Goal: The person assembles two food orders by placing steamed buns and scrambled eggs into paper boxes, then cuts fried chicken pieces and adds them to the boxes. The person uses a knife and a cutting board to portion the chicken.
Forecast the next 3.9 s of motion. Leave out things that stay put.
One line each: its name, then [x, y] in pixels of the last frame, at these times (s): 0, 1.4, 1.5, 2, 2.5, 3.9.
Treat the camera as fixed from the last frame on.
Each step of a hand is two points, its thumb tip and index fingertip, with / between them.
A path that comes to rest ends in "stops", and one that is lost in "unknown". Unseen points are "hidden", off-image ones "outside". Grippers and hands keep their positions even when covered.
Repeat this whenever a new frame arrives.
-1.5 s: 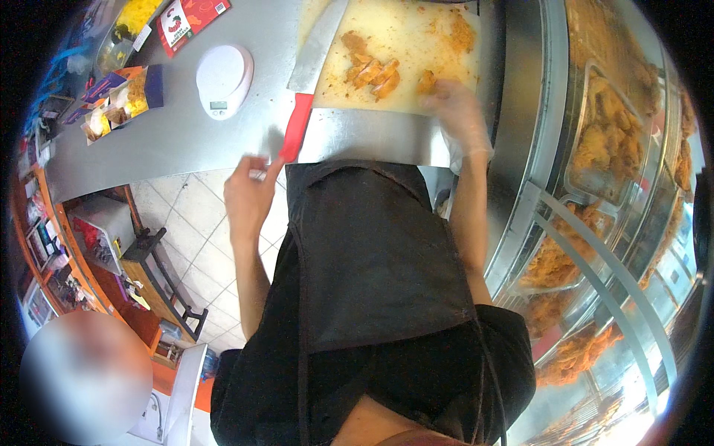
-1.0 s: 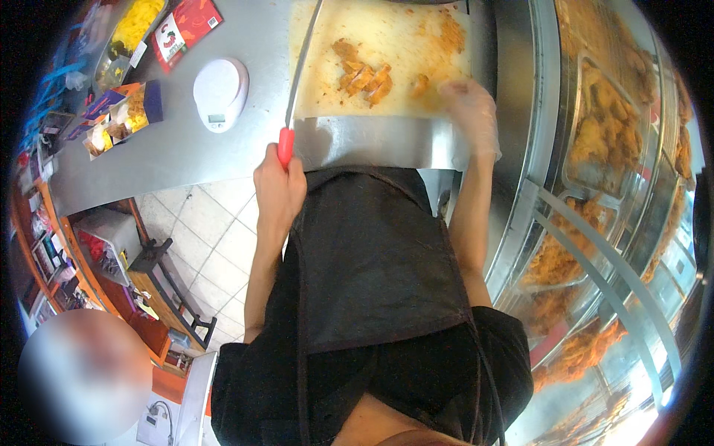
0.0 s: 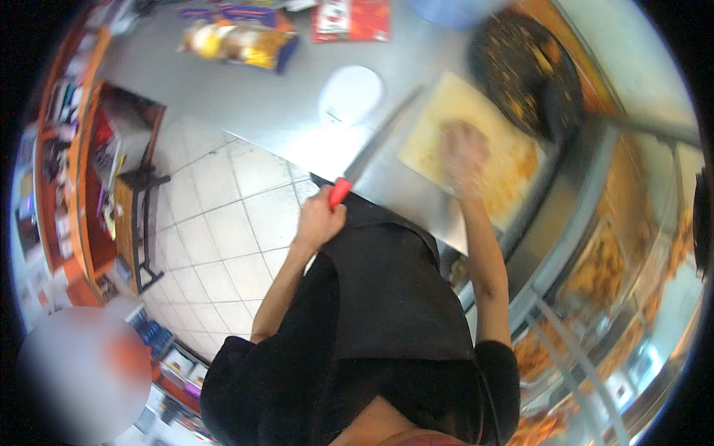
red-handled knife: [370, 148] [211, 153] [212, 150] [218, 142] [295, 117] [432, 291]
bunch of chopped fried chicken: [460, 145] [235, 39] [233, 34] [214, 32] stops
left hand: [337, 203]/[332, 197] [212, 197]/[212, 191] [213, 195]/[213, 190] [211, 188]/[211, 179] [252, 146]/[266, 133] [381, 282]/[383, 282]
right hand: [446, 137]/[454, 129] [240, 40]/[240, 26] [240, 39]/[241, 23] [226, 52]/[222, 42] [392, 193]/[397, 210] outside

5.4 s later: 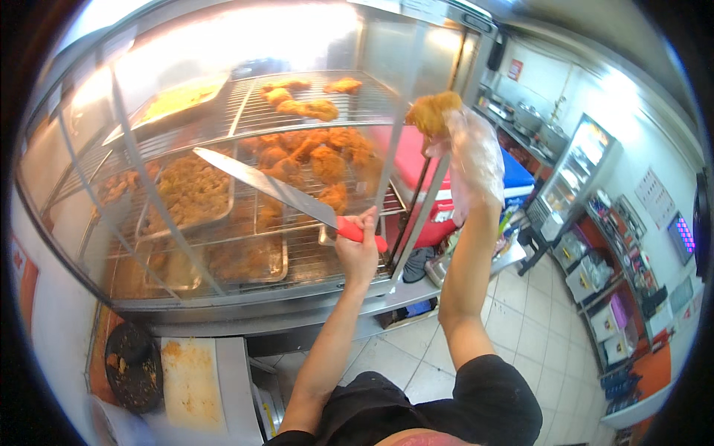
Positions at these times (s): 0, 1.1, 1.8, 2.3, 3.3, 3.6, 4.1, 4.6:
red-handled knife: [292, 197] [365, 195] [452, 152] [228, 411] [212, 402] [212, 393] [203, 387] [211, 396]
fried chicken fillet: [433, 114] [492, 213] [496, 240] [209, 388] [190, 400] stops
sliding glass door: [268, 167] [280, 180] [319, 207] [286, 209] hidden hidden hidden hidden
left hand: [368, 216]/[364, 227] [382, 214]/[386, 208] [435, 217]/[430, 205] [275, 428]/[269, 430] [227, 415]/[237, 421] [230, 410]/[239, 417] [218, 397]/[227, 405] [226, 410]/[237, 416]
right hand: [444, 115]/[438, 116] [511, 216]/[497, 205] [500, 239]/[490, 227] [216, 384]/[216, 372] [183, 376]/[187, 374] [185, 360]/[189, 360] [178, 356]/[183, 354] [184, 365]/[187, 366]

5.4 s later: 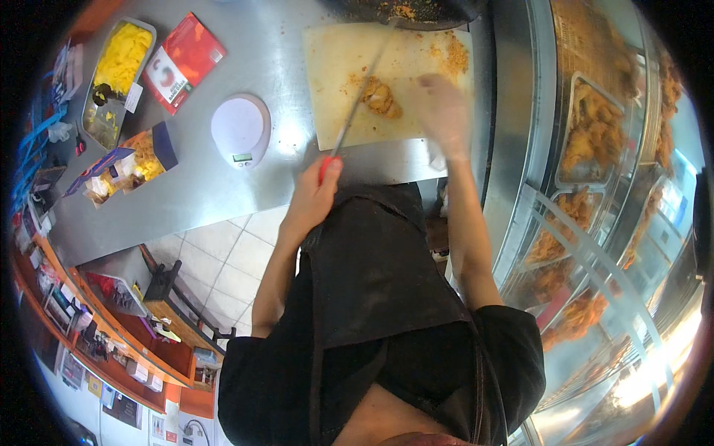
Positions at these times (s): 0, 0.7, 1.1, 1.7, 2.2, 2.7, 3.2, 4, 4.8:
red-handled knife: [351, 114] [362, 127] [364, 111] [296, 154] [218, 211] [182, 263] [159, 229] [184, 230] [182, 214]
fried chicken fillet: [379, 97] [379, 97] [379, 97] [390, 87] [105, 183] [101, 170] [110, 169] stops
cut portion of fried chicken: hidden hidden hidden [344, 137] [344, 137] [344, 137] [344, 137] [126, 174] [143, 154]
left hand: [340, 156]/[338, 169] [348, 165]/[335, 165] [353, 137]/[348, 153] [298, 188]/[297, 190] [250, 249]/[254, 244] [209, 284]/[222, 274] [186, 259]/[197, 251] [203, 263]/[213, 261] [207, 259]/[213, 258]
right hand: [414, 77]/[423, 74] [397, 69]/[407, 70] [403, 52]/[407, 52] [374, 78]/[374, 68] [107, 183]/[101, 187] [97, 176]/[94, 174] [389, 115]/[432, 108] [145, 146]/[148, 133] [164, 136]/[152, 133]

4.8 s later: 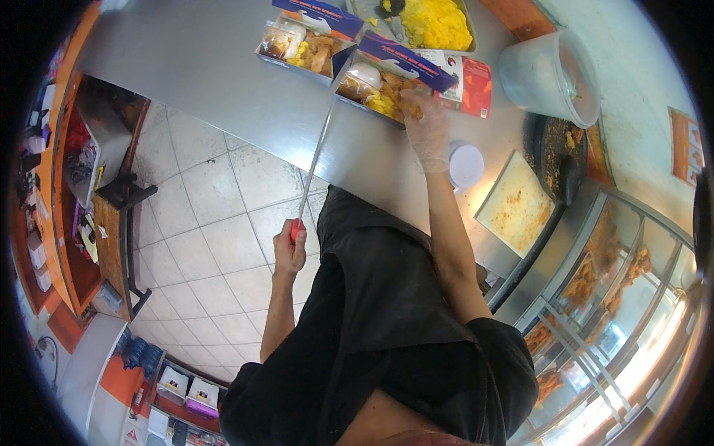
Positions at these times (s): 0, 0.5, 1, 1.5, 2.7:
red-handled knife: [314, 165] [305, 176] [293, 178] [312, 170] [461, 158]
cut portion of fried chicken: [411, 103] [407, 99] [404, 95] stops
left hand: [304, 227]/[301, 230] [299, 226]/[297, 227] [293, 230]/[294, 234] [299, 221]/[296, 224] [461, 170]/[449, 159]
right hand: [409, 106]/[409, 94] [360, 64]/[358, 53] [368, 66]/[370, 60] [413, 106]/[422, 89] [523, 252]/[508, 243]

